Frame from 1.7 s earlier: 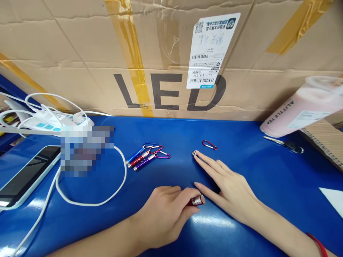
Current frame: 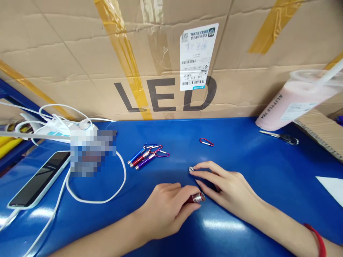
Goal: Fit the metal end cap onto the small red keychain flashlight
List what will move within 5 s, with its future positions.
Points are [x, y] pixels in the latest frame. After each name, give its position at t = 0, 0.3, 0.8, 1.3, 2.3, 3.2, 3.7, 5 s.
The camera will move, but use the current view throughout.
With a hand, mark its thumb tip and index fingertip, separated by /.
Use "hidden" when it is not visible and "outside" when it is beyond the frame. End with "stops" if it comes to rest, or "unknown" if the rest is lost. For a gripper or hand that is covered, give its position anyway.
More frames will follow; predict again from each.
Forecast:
small metal end cap: [191, 169] [192, 167] [197, 177] [204, 184] [211, 199] [206, 201] [206, 195] [203, 191]
left hand: [197, 204]/[199, 198] [197, 202]/[201, 196] [197, 202]/[200, 196] [198, 201]/[201, 194] [196, 204]/[200, 201] [194, 199]/[199, 200] [188, 195]/[210, 188] [191, 196]/[202, 190]
right hand: [202, 179]/[191, 173] [203, 184]/[190, 171] [203, 182]/[196, 180] [204, 186]/[202, 186] [206, 203]/[210, 202] [208, 201]/[210, 218] [203, 199]/[208, 217] [218, 193]/[209, 194]

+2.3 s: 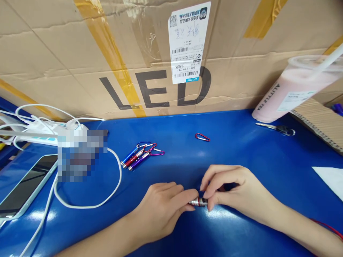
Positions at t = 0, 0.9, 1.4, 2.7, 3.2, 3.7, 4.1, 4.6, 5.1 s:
small red keychain flashlight: [195, 202] [193, 202] [195, 199] [190, 195] [190, 198] [193, 204] [196, 206] [197, 204] [190, 199]
small metal end cap: [205, 202] [202, 202] [202, 198] [198, 193] [200, 196] [201, 204] [201, 205] [204, 204] [200, 202]
left hand: [191, 205]/[196, 201] [189, 199]/[195, 199] [184, 195]/[205, 187] [186, 197]/[198, 190] [188, 200]/[199, 193] [188, 204]/[195, 202] [185, 204]/[195, 203] [186, 202]/[201, 199] [191, 200]/[197, 199]
right hand: [201, 204]/[206, 202] [204, 200]/[206, 218] [199, 198]/[204, 217] [214, 192]/[205, 194] [210, 192]/[203, 196] [202, 199]/[204, 208] [199, 202]/[204, 208] [201, 205]/[207, 204] [205, 200]/[204, 207]

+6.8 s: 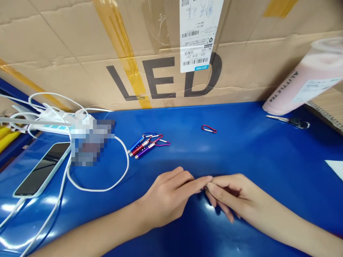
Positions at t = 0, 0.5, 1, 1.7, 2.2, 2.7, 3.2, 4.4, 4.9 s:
small red keychain flashlight: [197, 188] [196, 184] [201, 198] [203, 191] [197, 185] [201, 195] [204, 199] [201, 191] [195, 183]
small metal end cap: [206, 188] [206, 184] [212, 201] [211, 191] [207, 186] [211, 196] [211, 199] [207, 191] [206, 185]
left hand: [192, 186]/[211, 178] [194, 185]/[204, 180] [201, 199]/[209, 198] [198, 193]/[210, 187] [196, 187]/[205, 184] [199, 196]/[208, 193] [198, 195]/[199, 203] [195, 191]/[202, 188] [197, 188]/[205, 174]
right hand: [202, 185]/[214, 207] [217, 185]/[212, 183] [212, 196]/[216, 204] [207, 192]/[216, 197] [221, 185]/[216, 188] [230, 183]/[219, 196] [215, 188]/[213, 201] [204, 191]/[210, 193] [204, 187]/[212, 190]

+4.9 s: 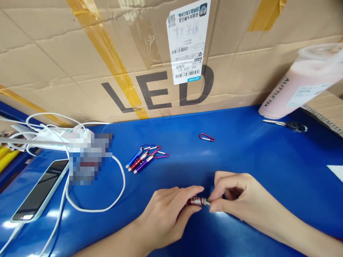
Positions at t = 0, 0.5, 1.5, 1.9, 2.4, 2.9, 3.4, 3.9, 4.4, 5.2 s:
small red keychain flashlight: [194, 201] [198, 202] [199, 200] [201, 202] [205, 216] [199, 206] [193, 197] [193, 200] [196, 209] [197, 203]
small metal end cap: [206, 203] [207, 196] [208, 200] [209, 203] [211, 215] [206, 206] [201, 198] [203, 200] [205, 209] [203, 202]
left hand: [197, 206]/[204, 191] [200, 207]/[206, 198] [198, 203]/[205, 194] [199, 203]/[206, 195] [200, 213]/[209, 207] [191, 203]/[209, 200] [189, 198]/[201, 192] [192, 199]/[201, 195] [195, 209]/[204, 206] [195, 204]/[207, 197]
right hand: [204, 206]/[212, 209] [205, 202]/[214, 209] [217, 198]/[211, 203] [214, 202]/[212, 208] [210, 210]/[213, 225] [203, 208]/[208, 221] [206, 204]/[205, 193] [209, 199]/[205, 201] [206, 203]/[208, 211] [204, 201]/[209, 211]

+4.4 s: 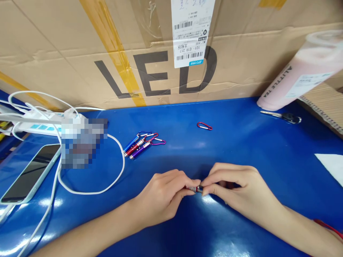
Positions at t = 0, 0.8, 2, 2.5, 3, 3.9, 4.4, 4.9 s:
small red keychain flashlight: [192, 189] [193, 184] [195, 191] [194, 187] [188, 179] [195, 189] [196, 187] [199, 188]
small metal end cap: [200, 189] [199, 184] [201, 189] [201, 187] [198, 177] [201, 188] [201, 185] [204, 188]
left hand: [191, 189]/[199, 187] [191, 185]/[203, 178] [193, 193]/[189, 198] [193, 190]/[203, 183] [190, 181]/[201, 174] [192, 189]/[191, 194] [191, 188]/[195, 191] [195, 188]/[198, 191]
right hand: [201, 184]/[203, 191] [199, 183]/[204, 192] [201, 195]/[206, 196] [202, 192]/[210, 198] [204, 181]/[203, 174] [201, 182]/[203, 189] [201, 183]/[206, 191] [202, 191]/[207, 191]

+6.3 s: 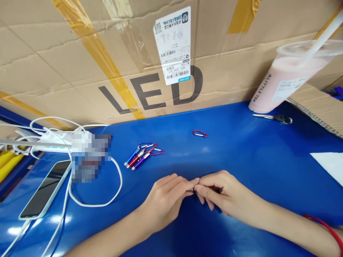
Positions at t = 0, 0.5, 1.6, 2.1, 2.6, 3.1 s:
small red keychain flashlight: [191, 190] [183, 186] [191, 192] [185, 183] [182, 160] [179, 160]
small metal end cap: [195, 189] [193, 185] [195, 191] [198, 178] [183, 148] [183, 148]
left hand: [190, 190]/[201, 183] [184, 188]/[194, 184] [186, 190]/[188, 198] [188, 185]/[191, 183] [183, 162]/[187, 164] [184, 163]/[184, 165]
right hand: [194, 185]/[205, 205] [197, 189]/[199, 183] [194, 196]/[196, 193] [193, 183]/[203, 195] [192, 164]/[199, 166] [204, 148]/[199, 145]

